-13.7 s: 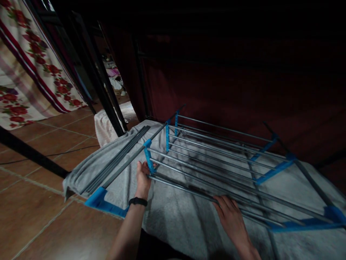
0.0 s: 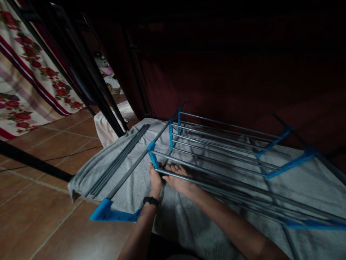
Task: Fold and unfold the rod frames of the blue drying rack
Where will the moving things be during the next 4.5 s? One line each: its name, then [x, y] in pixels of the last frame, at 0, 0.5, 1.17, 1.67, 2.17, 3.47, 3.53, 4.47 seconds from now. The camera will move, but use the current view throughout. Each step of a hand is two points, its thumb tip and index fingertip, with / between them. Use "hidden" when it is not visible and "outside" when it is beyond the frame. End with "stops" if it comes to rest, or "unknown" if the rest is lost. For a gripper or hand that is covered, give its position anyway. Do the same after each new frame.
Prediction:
blue and metal drying rack: [219, 166] [221, 161] [221, 161] [221, 161] [221, 161] [217, 154] [217, 154] [213, 152]
left hand: [149, 163]/[160, 167] [153, 178]/[152, 176] [189, 193]/[199, 188] [250, 127]/[242, 126] [228, 121]/[223, 123] [292, 155]/[292, 156] [292, 155]/[293, 155] [296, 153]/[292, 157]
right hand: [165, 178]/[165, 169] [179, 209]/[169, 200] [233, 226]/[221, 216] outside/[341, 83] outside/[343, 143] [301, 147]/[300, 151] [302, 146]/[300, 150] unknown

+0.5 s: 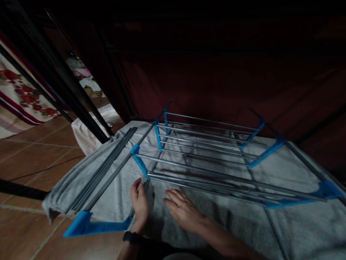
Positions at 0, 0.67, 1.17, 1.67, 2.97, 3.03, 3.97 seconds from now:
blue and metal drying rack: [205, 162] [205, 162] [205, 162] [205, 162] [203, 151] [203, 151] [200, 150]
left hand: [141, 183]/[141, 180] [177, 192]/[185, 186] [225, 123]/[219, 122] [209, 118]/[205, 121] [266, 145]/[266, 146] [266, 144]/[267, 145] [269, 143]/[267, 146]
right hand: [170, 210]/[160, 202] [218, 217]/[206, 209] [298, 80]/[290, 81] [305, 135]/[302, 131] [272, 137]/[272, 141] [273, 136]/[272, 140] unknown

